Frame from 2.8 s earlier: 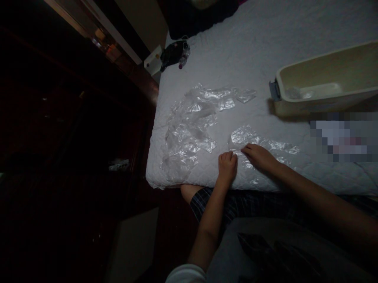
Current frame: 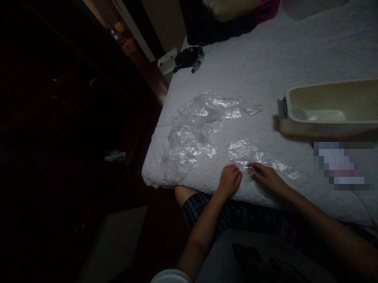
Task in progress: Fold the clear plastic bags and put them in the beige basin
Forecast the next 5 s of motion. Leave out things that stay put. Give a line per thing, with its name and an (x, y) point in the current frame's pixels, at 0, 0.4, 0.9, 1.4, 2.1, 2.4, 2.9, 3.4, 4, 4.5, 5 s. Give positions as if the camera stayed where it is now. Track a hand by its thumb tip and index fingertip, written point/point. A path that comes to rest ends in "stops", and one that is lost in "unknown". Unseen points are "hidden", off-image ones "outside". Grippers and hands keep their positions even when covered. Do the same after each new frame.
left hand: (242, 175)/(242, 174) (242, 170)/(239, 163) (246, 175)/(243, 171) (248, 183)/(249, 178) (248, 184)/(248, 178) (249, 184)/(252, 176) (249, 183)/(252, 176) (249, 183)/(253, 177) (249, 183)/(253, 177) (249, 183)/(252, 176) (258, 186)/(260, 178)
right hand: (252, 171)/(246, 167) (250, 164)/(254, 162) (249, 167)/(249, 163) (253, 172)/(249, 167) (260, 169)/(258, 168) (268, 182)/(262, 178) (267, 183)/(258, 179) (258, 172)/(257, 168) (256, 170)/(251, 165) (257, 168)/(251, 164) (288, 172)/(280, 166)

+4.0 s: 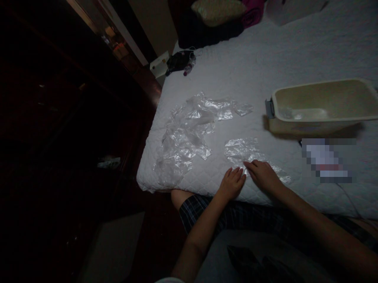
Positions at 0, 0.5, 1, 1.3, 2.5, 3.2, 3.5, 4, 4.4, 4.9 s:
left hand: (242, 182)/(246, 176) (242, 182)/(245, 175) (251, 185)/(253, 177) (251, 183)/(252, 177) (249, 184)/(252, 178) (249, 184)/(251, 178) (250, 184)/(252, 179) (258, 186)/(260, 180) (261, 185)/(262, 180) (261, 186)/(263, 180)
right hand: (248, 169)/(244, 164) (249, 167)/(243, 163) (278, 169)/(270, 164) (272, 178)/(263, 174) (266, 177)/(260, 174) (257, 170)/(253, 167) (257, 169)/(252, 166) (278, 168)/(270, 166) (275, 170)/(266, 168) (265, 167)/(266, 167)

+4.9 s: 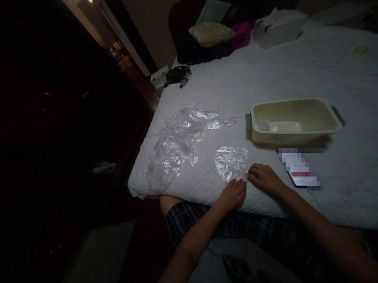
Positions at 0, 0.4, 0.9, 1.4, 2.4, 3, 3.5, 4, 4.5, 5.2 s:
left hand: (243, 193)/(246, 187) (243, 193)/(246, 187) (244, 193)/(247, 188) (235, 186)/(235, 179) unknown
right hand: (246, 174)/(248, 175) (242, 173)/(246, 171) (241, 175)/(239, 174) (243, 170)/(241, 168) (244, 153)/(245, 151) (256, 169)/(255, 168) (263, 169)/(261, 167) (251, 180)/(246, 174) (245, 184)/(240, 177) (245, 178)/(241, 176)

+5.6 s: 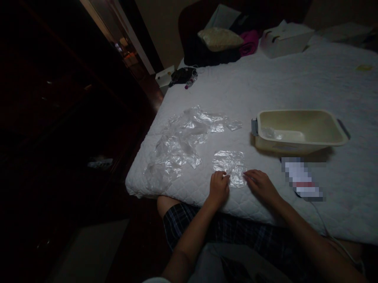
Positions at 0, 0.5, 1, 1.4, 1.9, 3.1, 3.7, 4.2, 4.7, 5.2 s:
clear plastic bag: (230, 167) (231, 168) (232, 169) (232, 173) (233, 175) stops
left hand: (226, 181)/(230, 177) (212, 159)/(213, 158) (215, 159)/(216, 156) (214, 161)/(216, 159) (213, 161)/(216, 159) (218, 162)/(214, 165) (219, 164)/(215, 163) (218, 167)/(215, 162) (218, 166)/(217, 164) (220, 173)/(217, 169)
right hand: (246, 178)/(243, 175) (246, 159)/(246, 158) (243, 159)/(242, 157) (244, 159)/(243, 159) (247, 164)/(244, 164) (243, 167)/(246, 167) stops

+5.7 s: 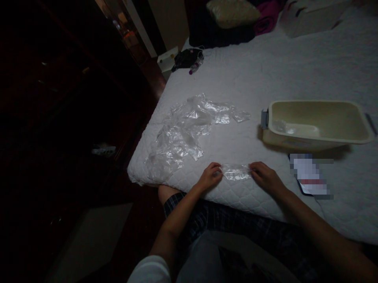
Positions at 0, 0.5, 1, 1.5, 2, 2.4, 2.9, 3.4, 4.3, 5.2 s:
left hand: (222, 175)/(223, 174) (222, 180)/(224, 179) (225, 180)/(223, 180) (220, 178)/(221, 177) (221, 182)/(223, 180) (216, 180)/(223, 180) (213, 173)/(221, 171) (224, 169)/(224, 161) (223, 171)/(225, 169) (218, 183)/(223, 180)
right hand: (252, 172)/(249, 170) (253, 174)/(249, 173) (258, 174)/(252, 166) (235, 189)/(233, 173) (235, 189)/(233, 172) (245, 177)/(240, 171) (246, 178)/(242, 174) (252, 171)/(250, 165) (245, 174)/(245, 171) (255, 185)/(244, 183)

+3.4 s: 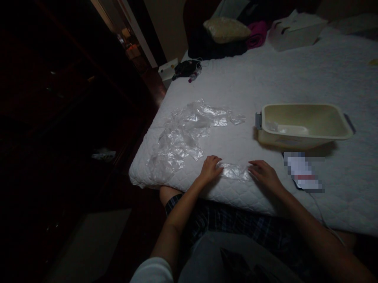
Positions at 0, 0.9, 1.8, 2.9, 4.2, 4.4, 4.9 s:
clear plastic bag: (234, 171) (233, 173) (233, 175) (231, 175) (225, 168) (225, 170) (229, 172)
left hand: (223, 168)/(222, 161) (223, 170)/(224, 168) (218, 181)/(223, 179) (222, 191)/(226, 177) (225, 187)/(223, 174) (223, 189)/(222, 177) (221, 190)/(225, 185)
right hand: (250, 168)/(247, 163) (243, 172)/(243, 170) (253, 182)/(243, 180) (240, 190)/(238, 173) (229, 175)/(227, 163) (230, 176)/(226, 164) (234, 177)/(228, 166)

